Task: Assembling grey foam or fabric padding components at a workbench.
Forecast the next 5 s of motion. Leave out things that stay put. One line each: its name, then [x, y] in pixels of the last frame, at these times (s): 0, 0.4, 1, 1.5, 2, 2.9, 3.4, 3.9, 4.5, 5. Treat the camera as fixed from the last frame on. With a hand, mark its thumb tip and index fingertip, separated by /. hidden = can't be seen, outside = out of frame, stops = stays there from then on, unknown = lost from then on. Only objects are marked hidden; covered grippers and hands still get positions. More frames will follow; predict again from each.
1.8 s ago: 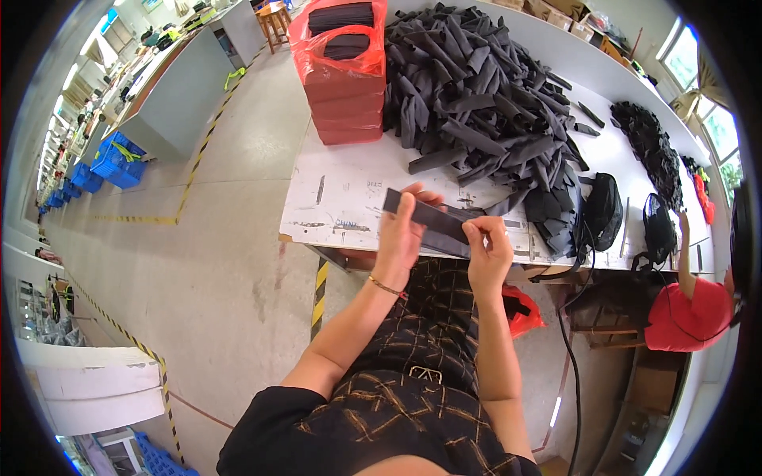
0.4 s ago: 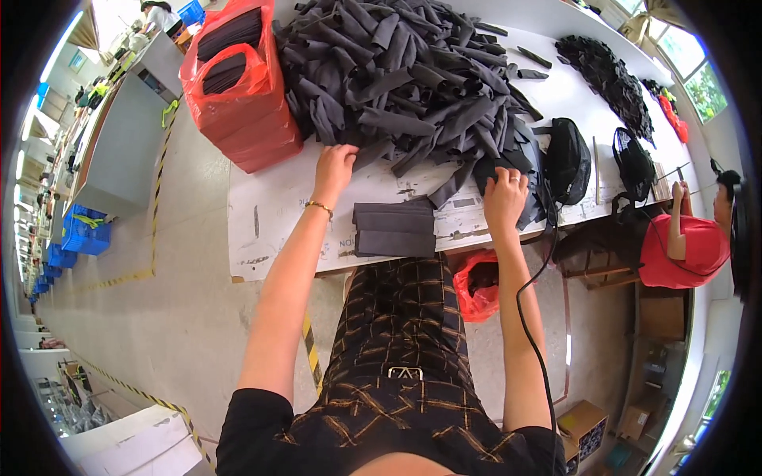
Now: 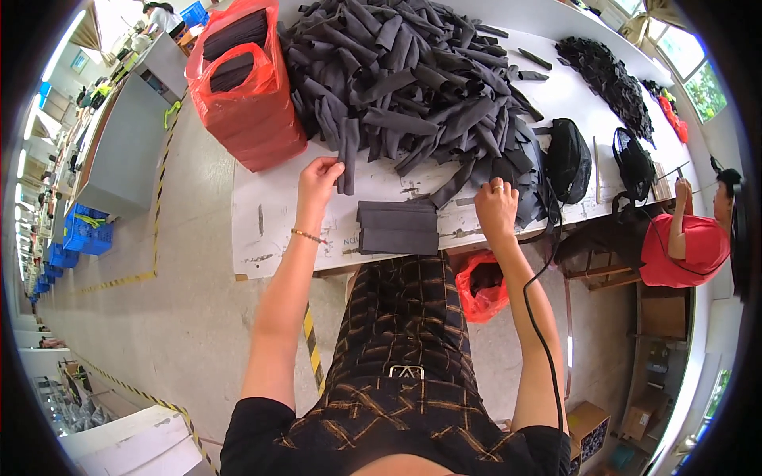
grey fabric sleeve: [348, 156] [362, 199] [358, 203] [357, 199] [363, 203] [301, 202] [305, 219] [304, 219] [318, 230] [390, 219]
black flat rectangular insert: [502, 174] [491, 217] [469, 223] [462, 236] hidden hidden hidden hidden [464, 309] [433, 261]
left hand: [340, 167]/[342, 165] [359, 202]/[366, 199] [364, 202]/[369, 201] [362, 196]/[366, 192] [369, 198]/[369, 196] [313, 202]/[303, 195] [309, 217]/[305, 216] [310, 222]/[307, 221] [331, 234]/[329, 226] [403, 234]/[403, 220]
right hand: [483, 195]/[487, 189] [511, 242]/[505, 243] [474, 241]/[477, 228] [460, 253]/[470, 216] [423, 249]/[420, 232] [451, 282]/[453, 279] [434, 316]/[436, 311] [420, 335]/[420, 330] [476, 317]/[478, 304] [428, 267]/[437, 247]

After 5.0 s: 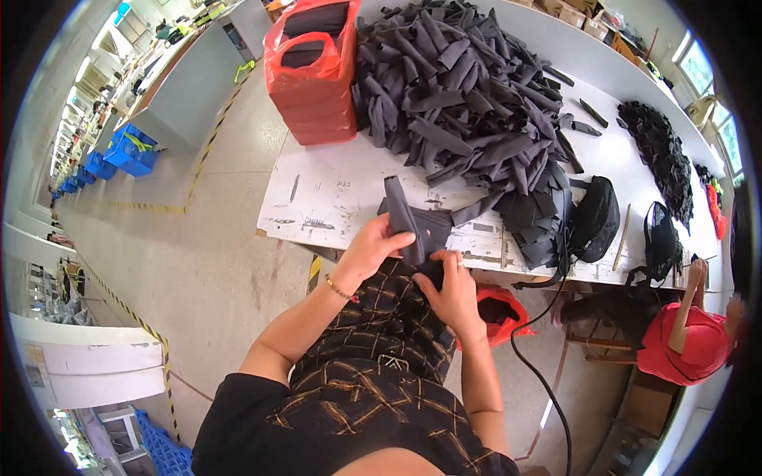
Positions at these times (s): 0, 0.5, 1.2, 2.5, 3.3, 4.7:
grey fabric sleeve: [404, 220] [379, 188] [388, 189] [384, 193] [388, 196] [379, 190]
black flat rectangular insert: [431, 270] [439, 228] [439, 216] [419, 218] hidden hidden
left hand: [411, 237]/[415, 225] [385, 184]/[388, 182] [403, 191]/[404, 186] [405, 192]/[420, 189] [396, 185]/[415, 183] [376, 171]/[396, 162]
right hand: [425, 275]/[438, 259] [435, 247]/[440, 218] [442, 227]/[435, 207] [420, 235]/[423, 224] [423, 223]/[424, 217] [424, 197]/[424, 198]

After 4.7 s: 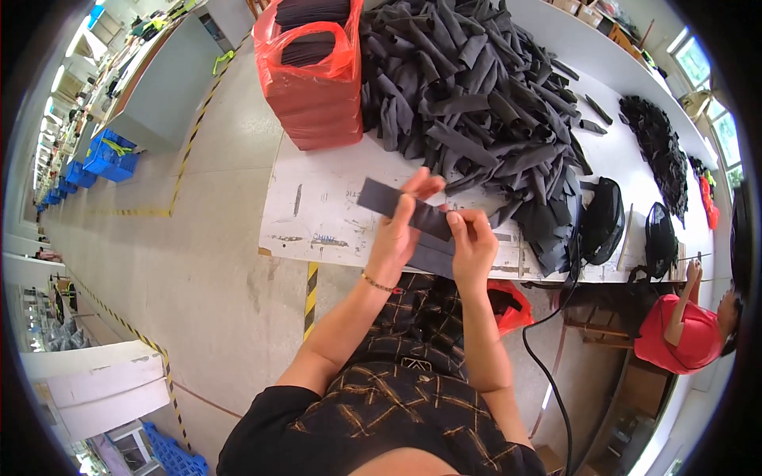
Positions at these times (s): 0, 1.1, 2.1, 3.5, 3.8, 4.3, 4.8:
grey fabric sleeve: [405, 208] [432, 258] stops
grey fabric sleeve: hidden hidden [454, 186] [412, 198] [415, 194] [422, 200] [405, 195]
black flat rectangular insert: hidden hidden [539, 214] [481, 252] [479, 252] [487, 247] [457, 239]
left hand: [406, 192]/[425, 179] [412, 228]/[404, 221] [446, 180]/[454, 186] [418, 195]/[421, 187] [423, 192]/[423, 185] [433, 200]/[431, 190] [439, 203]/[445, 188]
right hand: [455, 217]/[454, 218] [461, 267]/[476, 267] [525, 221]/[527, 220] [469, 257]/[491, 230] [466, 263]/[482, 239] [469, 244]/[476, 230] [447, 243]/[463, 215]

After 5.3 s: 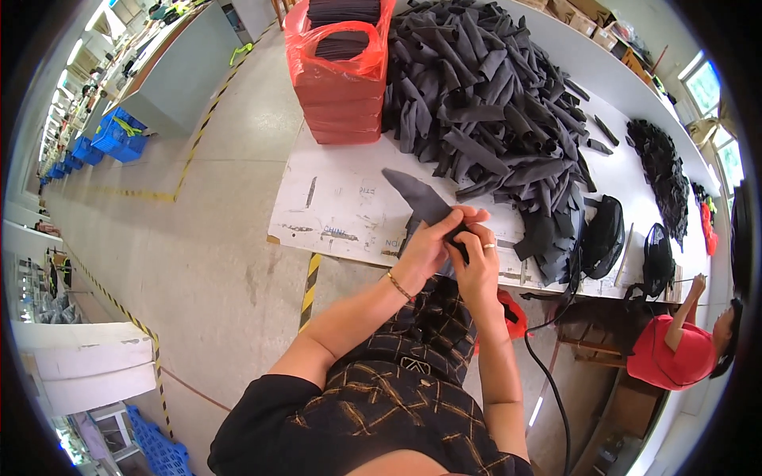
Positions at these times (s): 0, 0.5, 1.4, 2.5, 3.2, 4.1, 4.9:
grey fabric sleeve: [424, 201] [424, 204] [424, 209] [440, 223] [444, 234] [450, 223] [437, 266]
left hand: [454, 208]/[469, 208] [456, 212]/[472, 212] [435, 200]/[453, 200] [406, 198]/[412, 196] [412, 197]/[421, 199] [407, 204]/[416, 212] [411, 242]/[411, 241]
right hand: [451, 250]/[464, 236] [460, 245]/[463, 241] [457, 244]/[461, 240] [478, 234]/[483, 234] [485, 236]/[483, 236] [482, 258]/[482, 253] [459, 278]/[460, 274]

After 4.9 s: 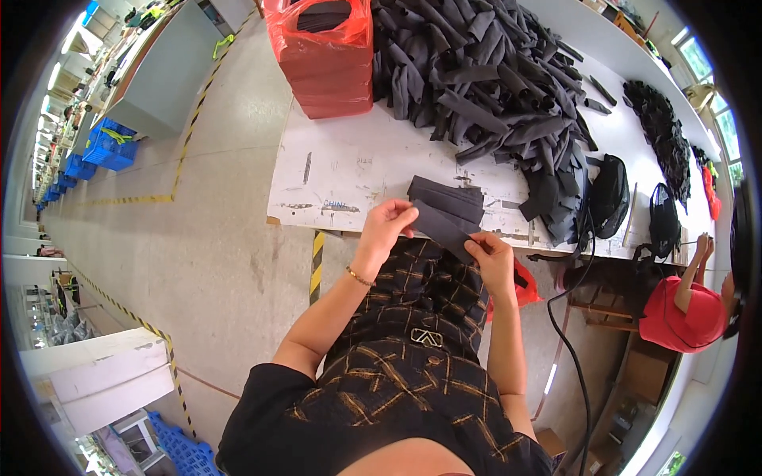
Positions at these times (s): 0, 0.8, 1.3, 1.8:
grey fabric sleeve: [444, 231] [431, 237] [428, 235] [439, 224]
left hand: [415, 208]/[415, 207] [433, 208]/[437, 208] [419, 201]/[425, 201] [411, 189]/[414, 189]
right hand: [467, 243]/[468, 239] [439, 226]/[442, 225] [439, 226]/[443, 220] [465, 232]/[469, 228]

